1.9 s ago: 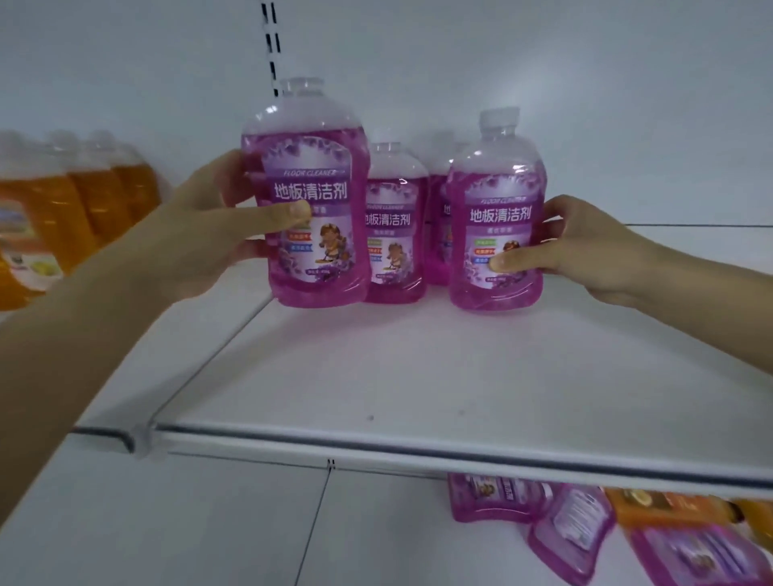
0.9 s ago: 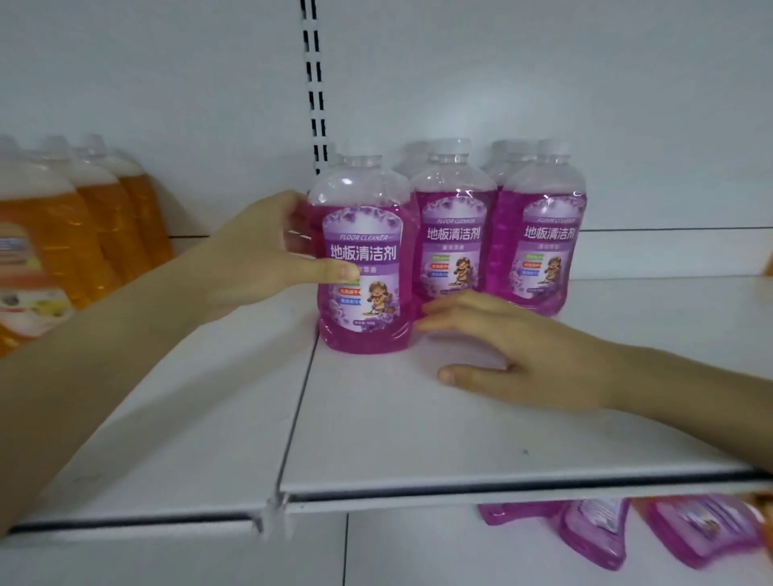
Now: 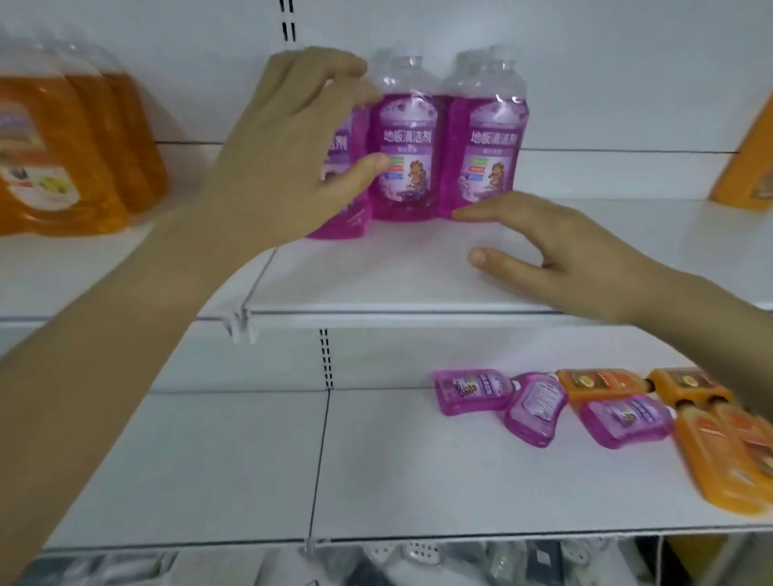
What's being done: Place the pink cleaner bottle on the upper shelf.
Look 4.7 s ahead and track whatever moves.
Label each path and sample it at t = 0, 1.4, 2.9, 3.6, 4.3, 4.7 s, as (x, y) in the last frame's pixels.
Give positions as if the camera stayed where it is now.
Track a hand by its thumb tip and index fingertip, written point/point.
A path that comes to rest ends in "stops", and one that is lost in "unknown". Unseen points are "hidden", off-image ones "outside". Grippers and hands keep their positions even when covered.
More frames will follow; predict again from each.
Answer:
pink floor cleaner bottle: (536, 407) (536, 407) (526, 457) (503, 489) (455, 510) (479, 570)
pink floor cleaner bottle: (626, 419) (626, 419) (646, 478) (616, 503) (647, 562) outside
left hand: (382, 154)/(358, 92) (513, 513)/(500, 496) (510, 468)/(497, 447) (518, 500)/(504, 499) (480, 551)/(444, 509) outside/(474, 584)
right hand: (471, 252)/(448, 214) (659, 565)/(663, 551) (641, 494)/(654, 473) (607, 537)/(623, 523) outside/(638, 560) outside

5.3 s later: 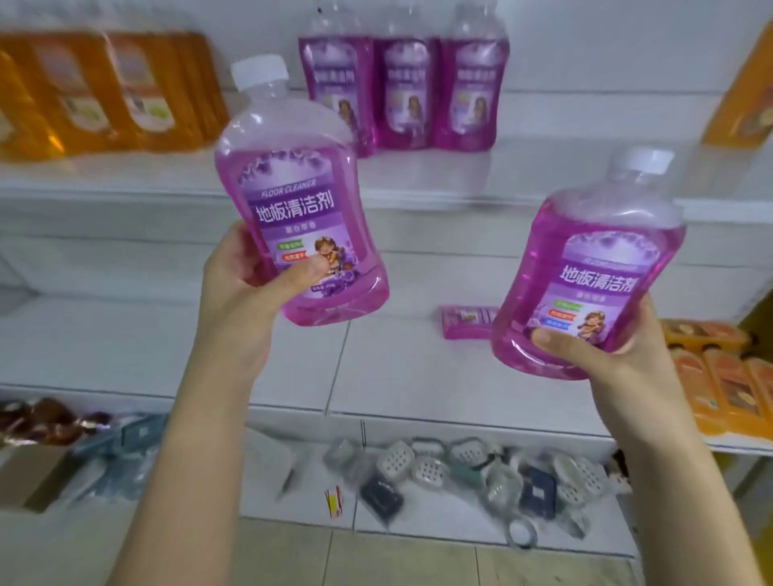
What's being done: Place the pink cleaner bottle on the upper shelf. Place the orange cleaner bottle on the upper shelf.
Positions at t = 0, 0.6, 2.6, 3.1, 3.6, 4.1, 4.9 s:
pink floor cleaner bottle: (302, 199) (396, 43) (397, 83) stops
pink floor cleaner bottle: (589, 272) (533, 59) (467, 84) stops
pink floor cleaner bottle: (469, 321) (469, 321) (469, 321) (469, 321) (469, 321) (469, 321) (471, 349)
left hand: (324, 269)/(297, 224) (403, 100)/(381, 13) (422, 69)/(427, 23) (466, 305)/(465, 287) (476, 440)/(471, 436) (464, 331)/(457, 314) (488, 369)/(455, 345)
right hand: (538, 347)/(571, 279) (484, 125)/(530, 71) (497, 144)/(500, 101) (564, 342)/(565, 311) (587, 478)/(584, 461) (579, 414)/(575, 408) (558, 328)/(562, 302)

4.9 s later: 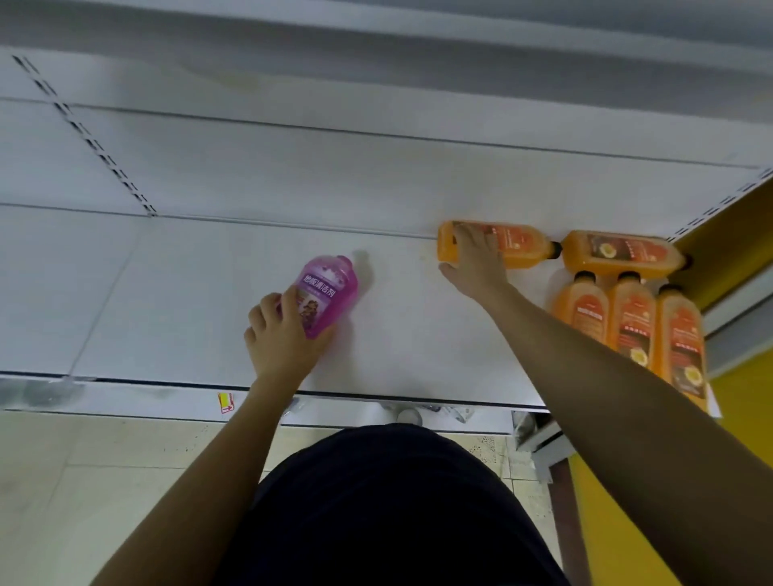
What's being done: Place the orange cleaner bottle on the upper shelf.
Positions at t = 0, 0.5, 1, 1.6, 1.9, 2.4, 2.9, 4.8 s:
pink floor cleaner bottle: (321, 294) (319, 300) (317, 303) (301, 337) (272, 329) outside hidden hidden
orange floor cleaner bottle: (496, 245) (492, 255) (479, 324) (439, 387) (418, 403) (313, 454) hidden hidden
left hand: (331, 330)/(288, 295) (330, 333)/(285, 296) (320, 308)/(279, 294) (313, 344)/(297, 338) (278, 364)/(264, 332) outside unknown
right hand: (443, 262)/(458, 222) (451, 288)/(452, 253) (467, 328)/(498, 326) (416, 404)/(433, 398) (387, 449)/(409, 416) outside/(268, 504) unknown

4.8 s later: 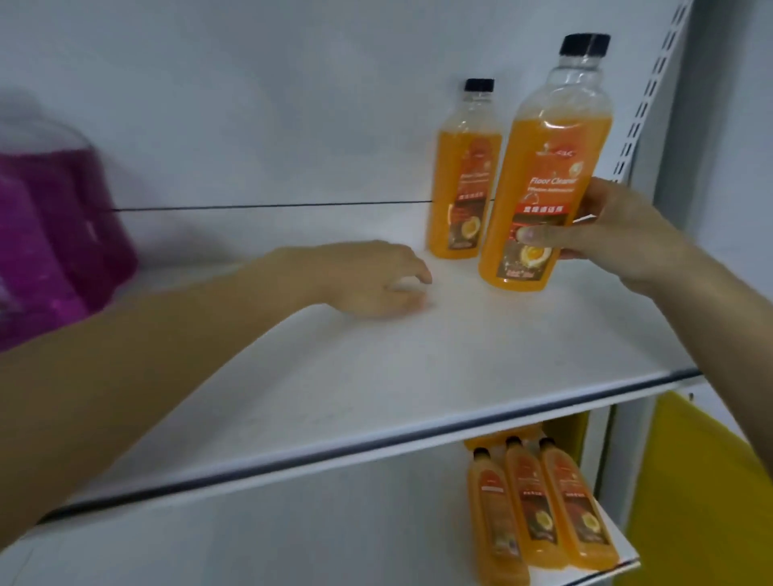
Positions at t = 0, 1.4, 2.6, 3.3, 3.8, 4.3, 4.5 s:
orange floor cleaner bottle: (546, 175) (516, 172) hidden hidden hidden hidden hidden
orange floor cleaner bottle: (495, 520) (495, 520) (495, 520) (493, 508) (484, 525) (448, 546) (437, 548)
orange floor cleaner bottle: (576, 505) (576, 505) (576, 505) (568, 495) (578, 515) (591, 511) (597, 508)
left hand: (426, 293)/(430, 275) (463, 258)/(428, 238) outside (498, 522)/(467, 518) (497, 522)/(478, 534) (468, 556)/(428, 555) (459, 566)/(420, 557)
right hand: (512, 230)/(528, 192) (529, 191)/(566, 147) outside (572, 516)/(578, 503) (578, 529)/(581, 528) (598, 535)/(603, 516) (606, 542)/(605, 513)

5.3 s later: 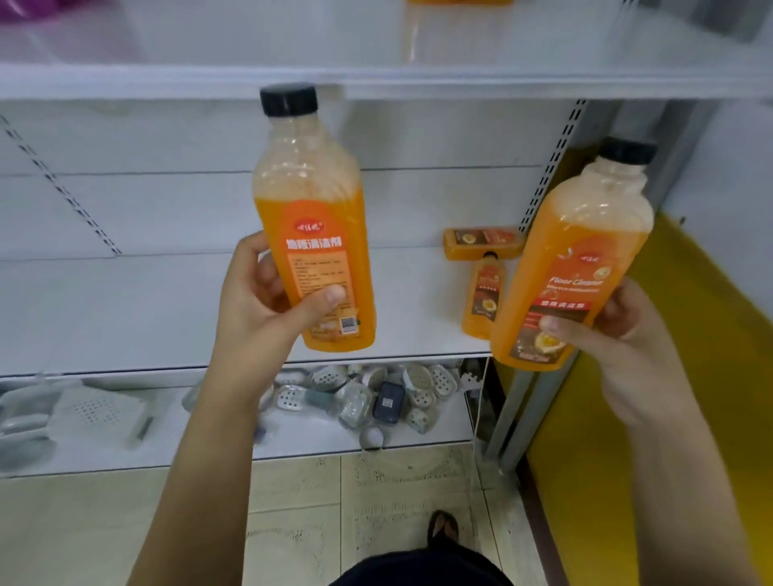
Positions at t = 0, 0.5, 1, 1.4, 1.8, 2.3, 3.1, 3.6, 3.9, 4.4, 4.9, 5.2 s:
orange floor cleaner bottle: (316, 225) outside outside outside outside outside outside outside outside outside hidden hidden
orange floor cleaner bottle: (572, 260) outside outside outside outside outside outside outside outside outside hidden hidden
left hand: (348, 295)/(302, 245) outside outside outside outside outside outside outside outside outside (358, 351)/(361, 335) (393, 364)/(393, 354)
right hand: (550, 329)/(572, 275) outside outside outside outside outside outside outside outside outside (523, 365)/(518, 346) (530, 389)/(529, 375)

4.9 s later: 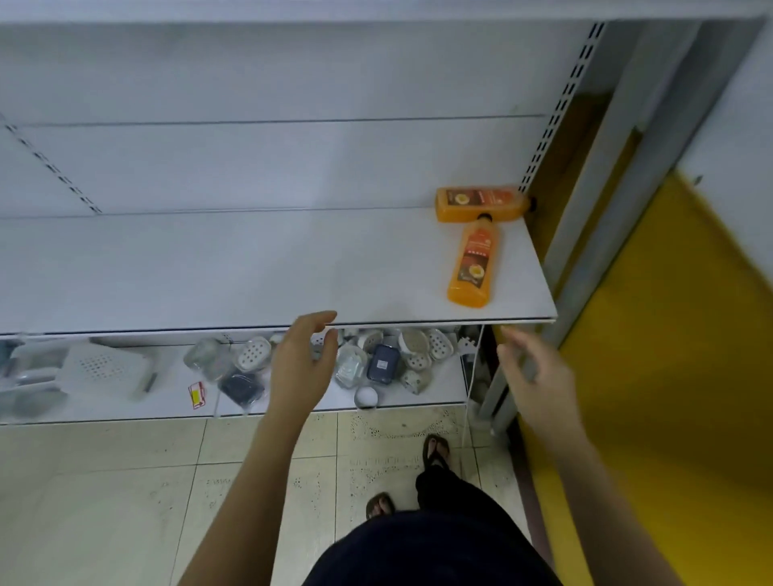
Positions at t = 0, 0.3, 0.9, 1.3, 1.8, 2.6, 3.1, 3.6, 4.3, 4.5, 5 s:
orange floor cleaner bottle: (473, 262) (473, 262) (472, 276) (393, 276) (380, 273) (383, 303) (353, 308) (321, 263) outside outside outside
orange floor cleaner bottle: (482, 203) (482, 203) (482, 203) (493, 204) (507, 234) (521, 296) (512, 324) (523, 288) hidden hidden outside
left hand: (330, 329)/(334, 312) (373, 342)/(374, 332) (487, 286)/(452, 267) (414, 284)/(385, 276) (401, 281)/(371, 274) (393, 296)/(382, 305) (354, 324)/(348, 314) (327, 319)/(314, 286) outside outside outside
right hand: (499, 349)/(496, 328) (512, 372)/(514, 357) (521, 236)/(523, 223) (459, 223)/(468, 187) (467, 269)/(477, 260) (500, 314)/(516, 320) (495, 353)/(506, 343) (495, 348)/(514, 303) outside outside outside

